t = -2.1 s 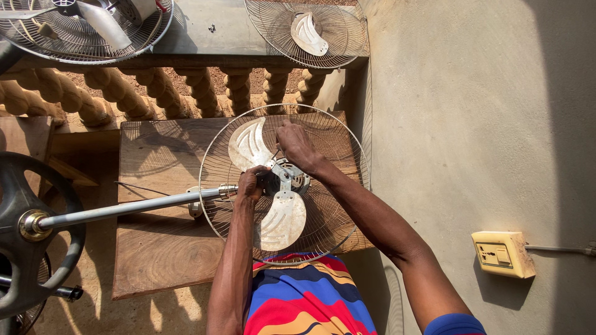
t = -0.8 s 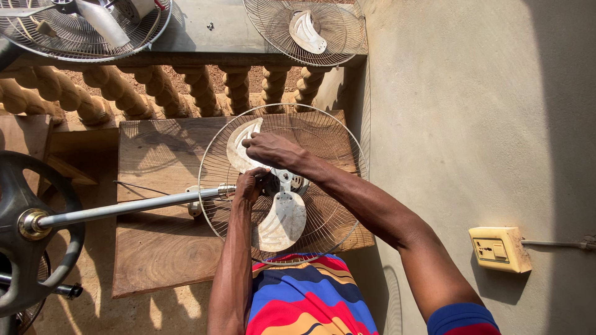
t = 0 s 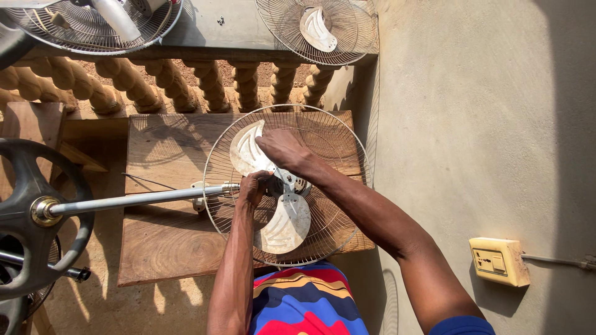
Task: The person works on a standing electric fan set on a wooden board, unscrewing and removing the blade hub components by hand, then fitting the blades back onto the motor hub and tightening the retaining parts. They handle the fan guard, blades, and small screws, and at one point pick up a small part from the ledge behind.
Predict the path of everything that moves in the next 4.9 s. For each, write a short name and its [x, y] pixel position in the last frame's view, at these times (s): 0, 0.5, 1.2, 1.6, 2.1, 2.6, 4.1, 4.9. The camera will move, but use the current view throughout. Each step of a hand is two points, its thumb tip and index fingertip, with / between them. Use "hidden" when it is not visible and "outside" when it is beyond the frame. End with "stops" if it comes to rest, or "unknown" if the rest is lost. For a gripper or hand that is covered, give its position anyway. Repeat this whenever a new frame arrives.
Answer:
left hand: [269, 170]/[269, 170] [263, 171]/[264, 171] [268, 170]/[267, 169] [271, 174]/[273, 175] [274, 177]/[279, 180] [277, 177]/[281, 176] [268, 150]/[243, 133] [275, 161]/[276, 154]
right hand: [266, 142]/[273, 148] [256, 144]/[262, 150] [255, 141]/[266, 150] [268, 141]/[273, 149] [275, 145]/[277, 152] [282, 147]/[280, 153] [353, 171]/[353, 169] [356, 176]/[357, 175]

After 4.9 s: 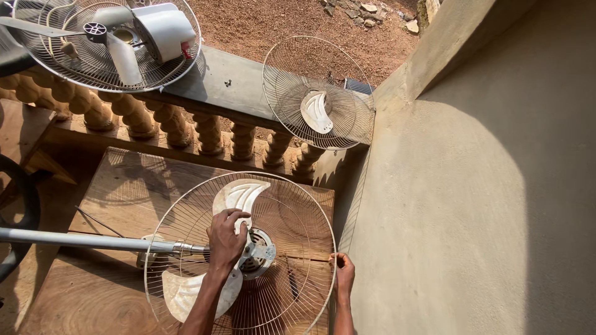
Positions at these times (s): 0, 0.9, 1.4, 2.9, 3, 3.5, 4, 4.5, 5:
two-blade fan rotor with metal hub: [248, 249] [246, 236] stops
single white fan blade: [316, 112] [316, 112] [316, 112] [316, 112] [315, 112] [316, 117] [306, 154] [303, 218] [301, 277]
small dark screws: [228, 83] [228, 83] [233, 91] [238, 140] [239, 139] [276, 125] hidden hidden hidden
left hand: [245, 225]/[247, 218] [226, 117]/[226, 113] [233, 100]/[234, 96] [234, 136]/[243, 133] [242, 133]/[250, 129] [281, 126]/[291, 126] [277, 155]/[278, 162] [261, 238]/[266, 240] [225, 264]/[228, 251]
right hand: [329, 255]/[330, 253] [249, 131]/[247, 126] [241, 102]/[242, 96] [303, 124]/[303, 121] [318, 130]/[326, 125] [312, 139]/[333, 129] [314, 159]/[315, 148] [306, 221]/[316, 214] [306, 250]/[306, 239]

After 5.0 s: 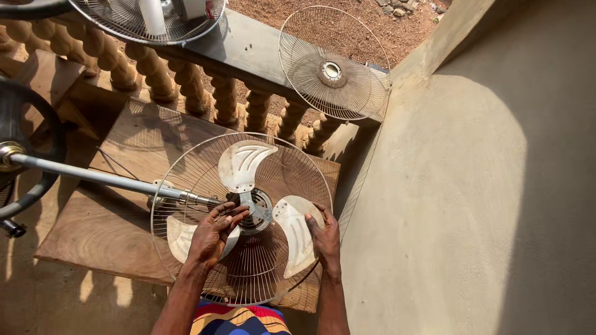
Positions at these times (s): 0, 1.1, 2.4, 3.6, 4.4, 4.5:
single white fan blade: [298, 231] [281, 248] [279, 239] [277, 243] [286, 231] [291, 235]
left hand: [228, 218]/[232, 208] [265, 229]/[271, 232] [260, 211]/[256, 221] [262, 214]/[259, 222] [270, 211]/[268, 227] [270, 211]/[264, 230]
right hand: [307, 214]/[308, 205] [304, 230]/[313, 220] [294, 221]/[302, 208] [296, 229]/[306, 217] [276, 235]/[283, 230] [259, 240]/[264, 236]

